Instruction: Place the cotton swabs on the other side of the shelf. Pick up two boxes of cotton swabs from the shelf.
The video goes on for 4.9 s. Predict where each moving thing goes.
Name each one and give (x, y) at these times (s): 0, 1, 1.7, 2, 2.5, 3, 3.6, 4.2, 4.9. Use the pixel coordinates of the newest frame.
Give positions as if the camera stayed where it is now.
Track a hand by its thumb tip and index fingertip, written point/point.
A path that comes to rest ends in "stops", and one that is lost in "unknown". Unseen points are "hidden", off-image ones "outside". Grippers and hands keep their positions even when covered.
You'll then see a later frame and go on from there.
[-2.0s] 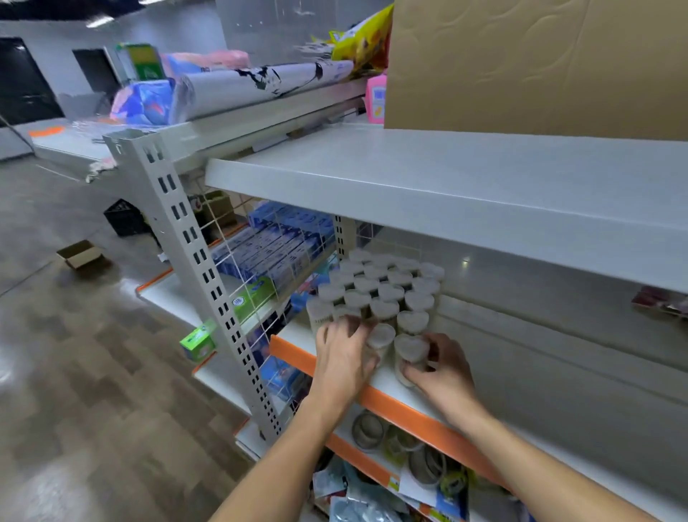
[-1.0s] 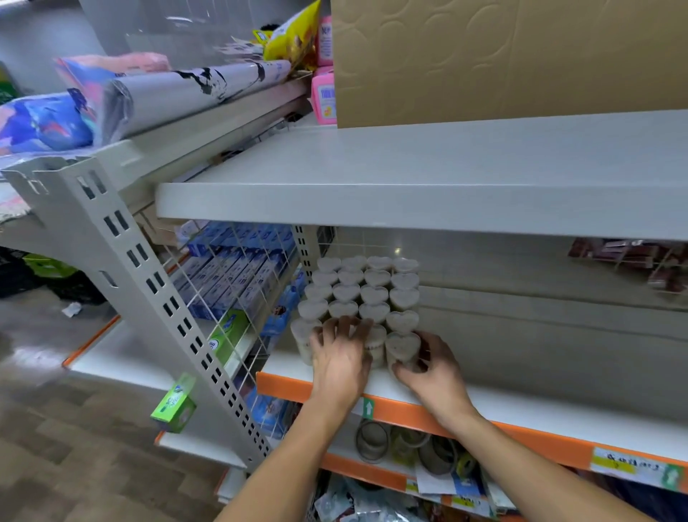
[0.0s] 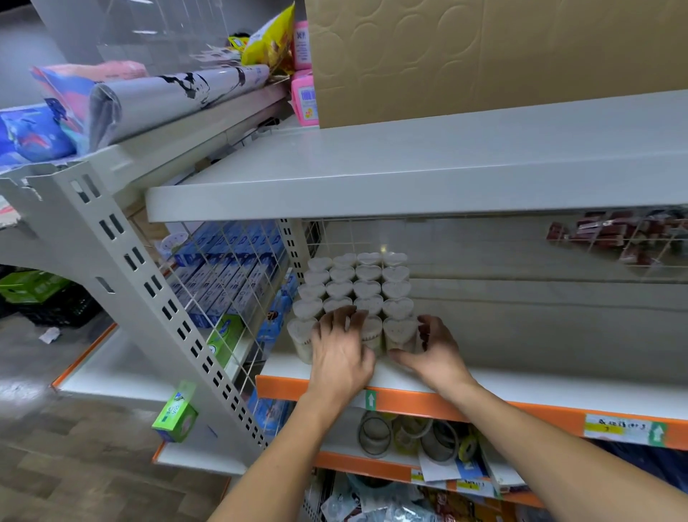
left hand: (365, 351)/(362, 315) (527, 370)/(521, 349) outside outside outside outside outside outside outside
right hand: (390, 353)/(414, 323) (579, 410)/(578, 372) outside outside outside outside outside outside outside

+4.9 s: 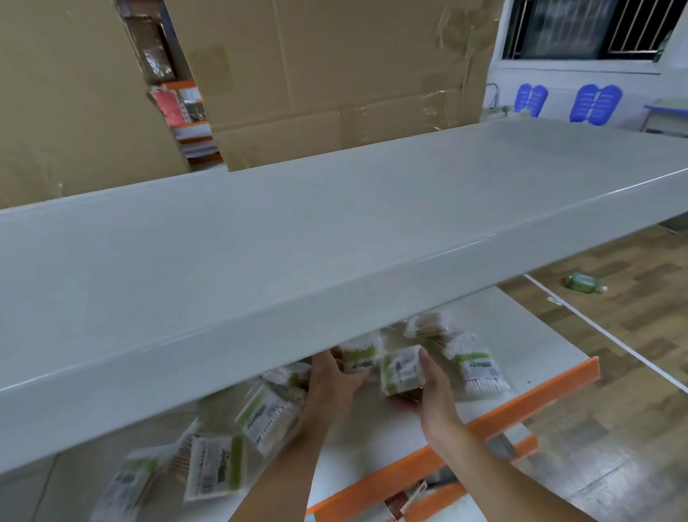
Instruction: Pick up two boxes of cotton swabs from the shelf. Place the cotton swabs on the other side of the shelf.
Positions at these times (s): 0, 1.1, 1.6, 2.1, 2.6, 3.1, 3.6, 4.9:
green-label cotton swab packet: (361, 353) (357, 349) (301, 377) (188, 454) outside outside outside outside
green-label cotton swab packet: (402, 370) (388, 375) (349, 381) (252, 422) outside outside outside outside
left hand: (368, 374)/(342, 345) (359, 370)/(346, 355) (295, 385)/(281, 394) (183, 475)/(165, 484) outside outside outside outside
right hand: (418, 348)/(396, 358) (396, 367)/(389, 350) (356, 397)/(344, 379) (251, 434)/(248, 422) outside outside outside outside

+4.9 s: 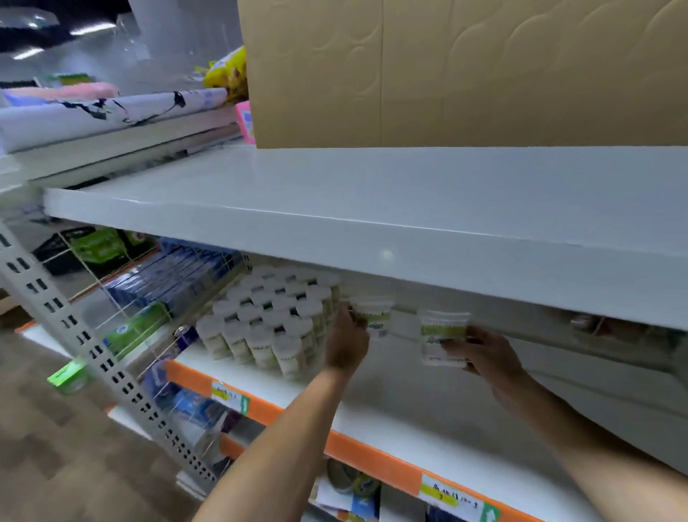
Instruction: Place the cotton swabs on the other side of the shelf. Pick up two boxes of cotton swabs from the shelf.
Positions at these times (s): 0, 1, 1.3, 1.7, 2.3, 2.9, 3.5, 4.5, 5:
green-label cotton swab packet: (373, 315) (385, 297) (376, 297) (369, 290) hidden hidden hidden hidden hidden
green-label cotton swab packet: (444, 338) (417, 311) (393, 304) (384, 302) stops
left hand: (356, 322)/(358, 317) (374, 305)/(370, 285) (368, 297)/(358, 284) (363, 310)/(359, 291) (460, 364)/(466, 353) outside outside outside outside
right hand: (442, 345)/(443, 336) (412, 317)/(429, 312) (387, 311)/(402, 305) (379, 306)/(399, 301) (506, 387)/(514, 373) outside outside outside outside

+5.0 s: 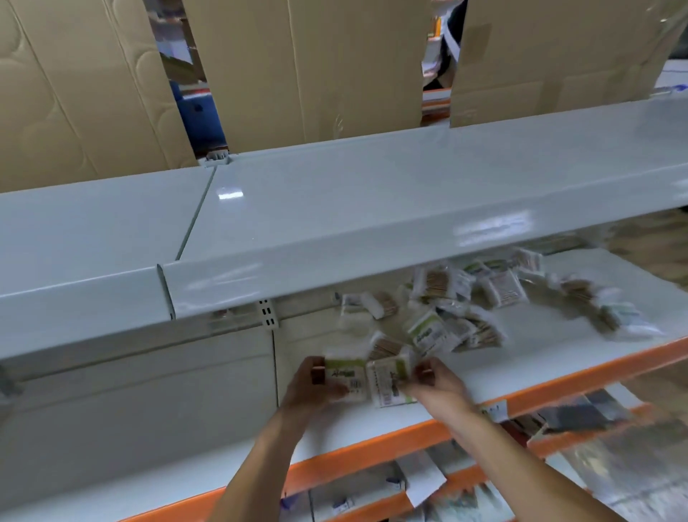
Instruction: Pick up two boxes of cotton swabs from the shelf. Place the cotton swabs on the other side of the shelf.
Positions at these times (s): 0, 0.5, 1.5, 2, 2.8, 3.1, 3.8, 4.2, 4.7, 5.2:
green-label cotton swab packet: (345, 379) (347, 379) (175, 404) (24, 451) outside outside outside outside hidden hidden
green-label cotton swab packet: (390, 381) (395, 379) (231, 399) (87, 433) outside outside outside outside outside outside
left hand: (342, 399)/(331, 371) (341, 382)/(334, 370) (171, 418)/(167, 404) (21, 463)/(11, 452) outside outside outside outside outside (75, 413)/(90, 401)
right hand: (396, 385)/(411, 374) (391, 388)/(410, 368) (230, 402)/(239, 374) (79, 437)/(96, 408) outside outside outside outside outside/(17, 408) (119, 450)/(140, 409)

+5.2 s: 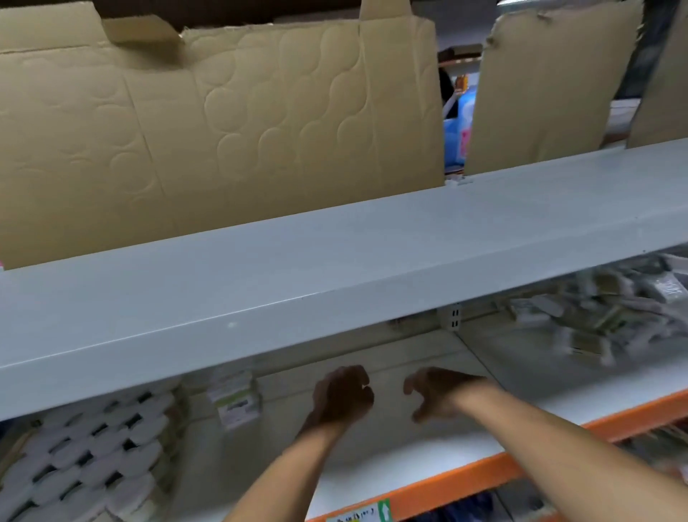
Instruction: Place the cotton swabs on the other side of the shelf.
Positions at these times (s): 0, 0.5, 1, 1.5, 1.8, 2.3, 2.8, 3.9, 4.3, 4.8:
green-label cotton swab packet: (584, 344) (584, 344) (584, 344) (584, 344) (594, 347) (582, 337) (579, 358) (501, 381) (438, 412) (357, 449)
green-label cotton swab packet: (625, 325) (625, 325) (625, 325) (625, 325) (621, 323) (630, 320) (637, 323) (563, 357) (503, 384) (418, 410)
left hand: (366, 384)/(367, 377) (516, 378)/(509, 373) (584, 352)/(574, 346) (618, 328)/(580, 309) (631, 371)/(587, 328) (580, 316)/(583, 319) (594, 346)/(579, 330) (530, 390)/(508, 386) (471, 427)/(437, 422) (378, 472)/(354, 463)
right hand: (410, 415)/(402, 386) (574, 397)/(556, 370) (662, 376)/(652, 362) (648, 315)/(652, 310) (631, 319)/(636, 317) (638, 320)/(630, 312) (645, 326)/(650, 325) (575, 360)/(571, 356) (517, 392)/(511, 387) (428, 420)/(424, 411)

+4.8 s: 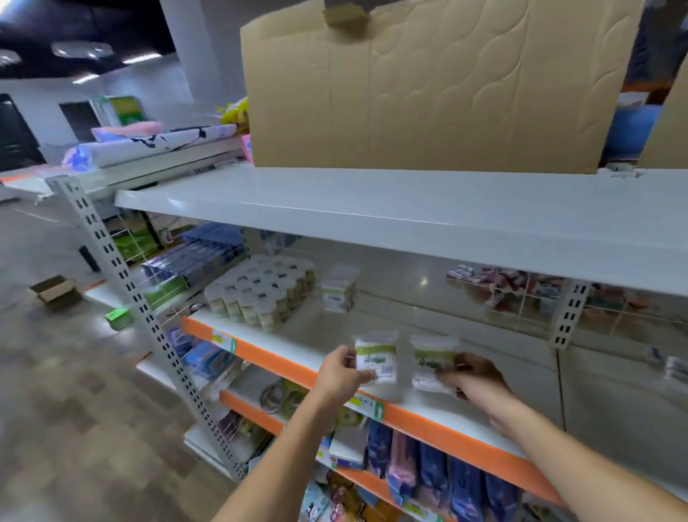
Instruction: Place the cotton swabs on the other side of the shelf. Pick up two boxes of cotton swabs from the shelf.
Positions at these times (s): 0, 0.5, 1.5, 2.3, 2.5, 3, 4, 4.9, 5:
green-label cotton swab packet: (376, 360) (333, 329) (326, 304) (330, 297) (329, 299) hidden hidden hidden hidden
green-label cotton swab packet: (434, 364) (375, 325) (339, 316) (324, 310) (323, 311) (322, 308) (322, 308) hidden hidden
left hand: (374, 375)/(364, 361) (329, 338)/(319, 325) (315, 306)/(317, 297) (304, 325)/(308, 304) (303, 327)/(308, 306) (296, 332)/(303, 324) (461, 387)/(465, 389) outside outside
right hand: (436, 373)/(438, 367) (374, 332)/(378, 331) (336, 325)/(340, 319) (321, 317)/(330, 312) (321, 317)/(330, 314) (327, 321)/(336, 319) (482, 429)/(498, 414) outside outside

